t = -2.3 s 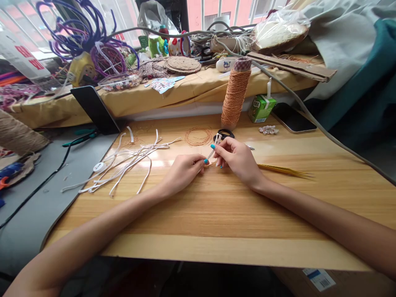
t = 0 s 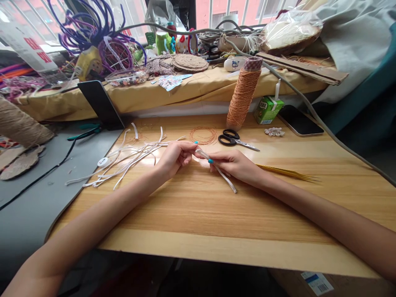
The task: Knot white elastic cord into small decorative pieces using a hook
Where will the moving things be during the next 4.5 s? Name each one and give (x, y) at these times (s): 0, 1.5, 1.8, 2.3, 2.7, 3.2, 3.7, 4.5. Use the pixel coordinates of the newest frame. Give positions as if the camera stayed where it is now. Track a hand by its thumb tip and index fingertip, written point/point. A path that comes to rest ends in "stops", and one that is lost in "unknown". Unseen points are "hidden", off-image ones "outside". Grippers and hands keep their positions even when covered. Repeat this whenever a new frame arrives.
short white elastic cord: (218, 168) (218, 167) (213, 166) (205, 165) (206, 148) (201, 145) (200, 150) (202, 144)
left hand: (200, 146)/(201, 153) (204, 145)/(204, 152) (201, 142)/(201, 147) (196, 139)/(194, 145) (210, 147)/(211, 149) (209, 151)/(211, 155) (204, 144)/(205, 150) (198, 137)/(199, 139)
right hand: (210, 161)/(198, 158) (209, 157)/(205, 161) (206, 163)/(205, 169) (205, 179)/(212, 188) (205, 163)/(209, 173) (204, 170)/(209, 177) (205, 176)/(215, 181) (204, 169)/(212, 175)

